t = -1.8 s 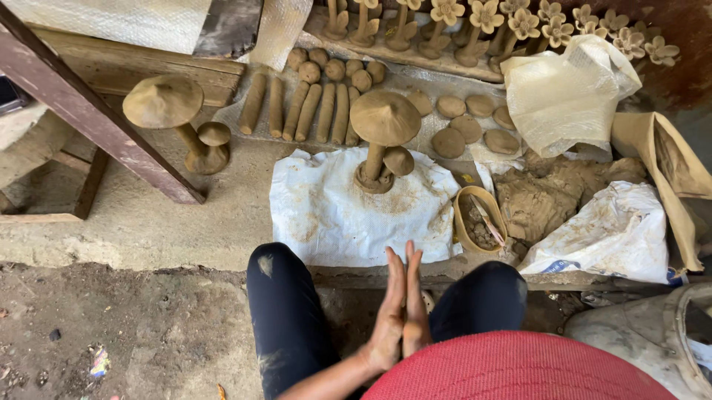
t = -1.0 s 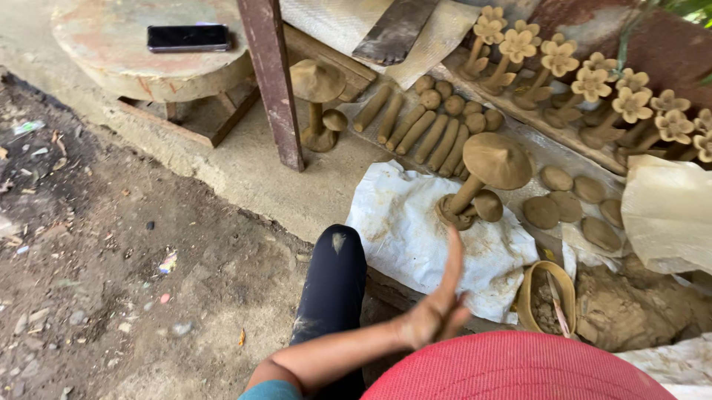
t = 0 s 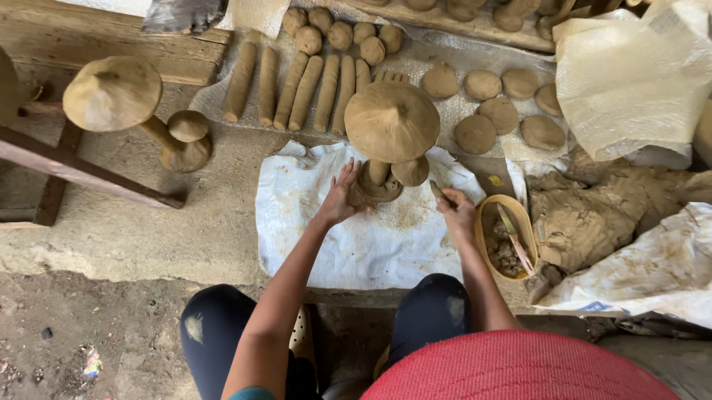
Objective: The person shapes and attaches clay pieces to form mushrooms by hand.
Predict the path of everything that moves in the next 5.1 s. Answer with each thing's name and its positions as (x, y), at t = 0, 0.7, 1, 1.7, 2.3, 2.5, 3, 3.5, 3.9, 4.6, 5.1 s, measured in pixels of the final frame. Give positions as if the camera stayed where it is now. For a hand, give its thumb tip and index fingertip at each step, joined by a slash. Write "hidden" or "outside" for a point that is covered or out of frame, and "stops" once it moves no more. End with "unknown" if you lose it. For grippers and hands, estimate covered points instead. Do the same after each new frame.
left hand: (369, 214)/(357, 163) (381, 203)/(386, 161) (381, 200)/(388, 162) (382, 200)/(389, 162) (381, 200)/(391, 158) (381, 200)/(390, 159) (382, 199)/(390, 160) (382, 198)/(390, 158) (381, 200)/(391, 160) (376, 198)/(386, 166) (375, 201)/(387, 170)
right hand: (438, 199)/(441, 191) (418, 187)/(419, 177) (415, 190)/(419, 181) (411, 189)/(416, 182) (408, 198)/(407, 195) (411, 200)/(411, 197) (411, 190)/(414, 182) (395, 187)/(409, 177) (392, 190)/(415, 177) (393, 194)/(409, 175) (391, 196)/(414, 168)

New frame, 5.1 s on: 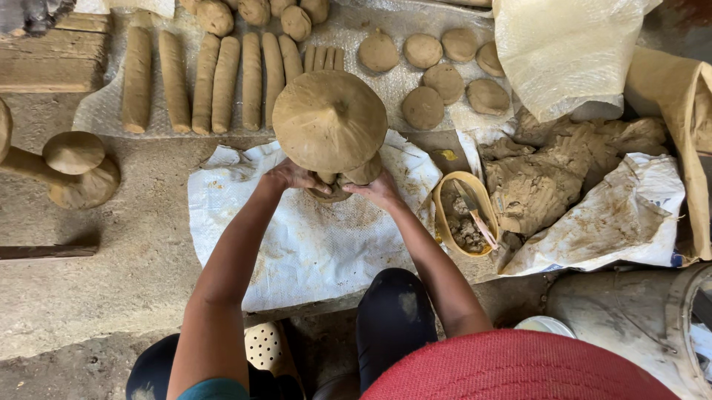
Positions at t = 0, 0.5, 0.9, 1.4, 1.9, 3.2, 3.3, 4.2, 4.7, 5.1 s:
small lump of kneaded clay: hidden hidden hidden (502, 241) (511, 250) (332, 328) (331, 332) (335, 332) (331, 329) (329, 325)
left hand: (326, 200)/(332, 162) (325, 194)/(322, 147) (324, 195)/(313, 146) (298, 214)/(280, 169) (277, 227)/(270, 210) (334, 358)/(329, 330) (326, 360)/(321, 331) (326, 339)/(329, 331) (327, 347)/(324, 320) (329, 332)/(329, 309)
right hand: (342, 192)/(362, 156) (343, 188)/(360, 159) (498, 226)/(497, 219) (504, 247)/(504, 238) (512, 253)/(518, 242) (351, 324)/(347, 312) (350, 330)/(344, 309) (347, 330)/(345, 321) (344, 329)/(340, 315) (343, 338)/(345, 315)

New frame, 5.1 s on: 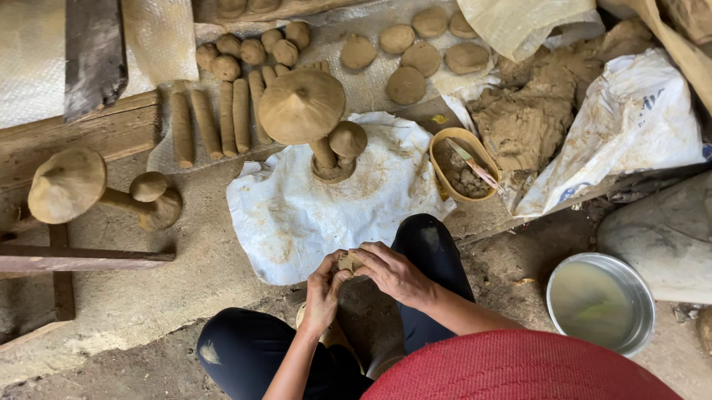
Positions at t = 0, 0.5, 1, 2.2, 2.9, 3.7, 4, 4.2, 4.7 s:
small lump of kneaded clay: (347, 262) (355, 263) hidden hidden (335, 220) (335, 213) (332, 209) (335, 217) (330, 217)
left hand: (349, 270)/(347, 253) (357, 266)/(357, 257) (357, 266)/(350, 238) (314, 291)/(345, 247) (328, 233)/(330, 215) (334, 217)/(331, 204) (324, 218)/(326, 205) (328, 221)/(330, 209) (334, 227)/(323, 204)
right hand: (361, 273)/(354, 249) (372, 266)/(364, 256) (365, 282)/(364, 234) (331, 279)/(347, 220) (348, 225)/(342, 210) (352, 203)/(349, 199) (351, 208)/(351, 201) (350, 213)/(348, 206) (344, 219)/(345, 205)

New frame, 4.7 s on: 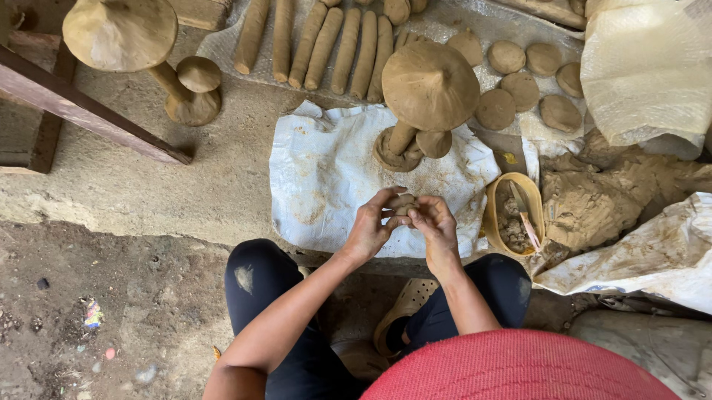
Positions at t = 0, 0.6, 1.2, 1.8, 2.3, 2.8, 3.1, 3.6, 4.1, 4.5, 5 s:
left hand: (410, 220)/(407, 190) (411, 218)/(411, 203) (409, 218)/(408, 182) (408, 212)/(411, 197) (398, 220)/(400, 197) (400, 215)/(398, 208) (395, 211)/(399, 204) (400, 220)/(401, 194) (397, 215)/(400, 207) (395, 219)/(395, 206) (396, 225)/(400, 218)
right hand: (413, 212)/(417, 198) (419, 213)/(422, 203) (416, 214)/(421, 192) (412, 215)/(413, 202) (403, 221)/(410, 197) (410, 219)/(410, 206) (411, 212)/(405, 203) (411, 217)/(410, 194) (417, 219)/(411, 209) (408, 220)/(410, 202) (409, 222)/(406, 212)

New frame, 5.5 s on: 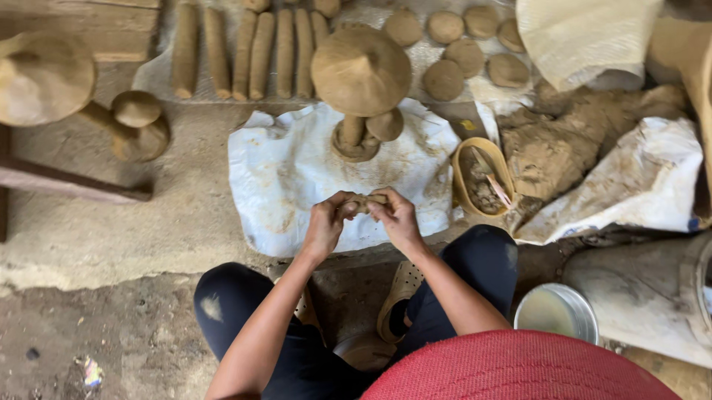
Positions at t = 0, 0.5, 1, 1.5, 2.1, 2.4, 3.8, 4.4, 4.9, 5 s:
small lump of kneaded clay: (366, 201) (402, 208) (447, 128) (392, 177) (391, 169) (359, 180) (361, 175) stops
left hand: (353, 204)/(359, 201) (370, 227)/(368, 192) (337, 167)/(326, 130) (395, 187)/(396, 184) (333, 190)/(324, 186) (360, 191)/(360, 165) (359, 177)/(361, 167) (362, 178)/(364, 168) (361, 181)/(365, 177) (354, 180)/(361, 168)
right hand: (370, 206)/(370, 199) (412, 205)/(408, 199) (451, 132)/(449, 125) (407, 185)/(400, 174) (387, 176)/(388, 160) (369, 180)/(369, 169) (374, 176)/(371, 168) (374, 180)/(372, 167) (371, 181)/(369, 175) (378, 179)/(373, 170)

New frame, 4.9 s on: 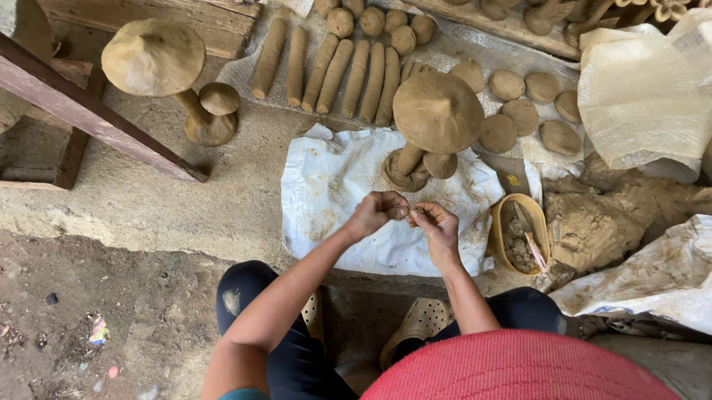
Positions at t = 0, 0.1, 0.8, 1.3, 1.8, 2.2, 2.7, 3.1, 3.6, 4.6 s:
small lump of kneaded clay: (411, 212) (410, 207) (403, 213) (405, 184) (402, 181) (401, 182) (400, 183) hidden hidden hidden
left hand: (405, 210)/(409, 208) (399, 208)/(408, 199) (401, 212)/(403, 207) (394, 188)/(397, 180) (399, 181)/(384, 155) (400, 180)/(385, 155) (398, 178)/(386, 156) (394, 177)/(385, 153) (390, 172)/(379, 142) (396, 176)/(379, 141)
right hand: (414, 213)/(413, 207) (423, 213)/(419, 203) (407, 211)/(405, 208) (412, 192)/(418, 186) (408, 177)/(432, 177) (406, 175)/(419, 185) (407, 176)/(430, 173) (406, 177)/(418, 176) (402, 178)/(417, 183) (406, 176)/(430, 169)

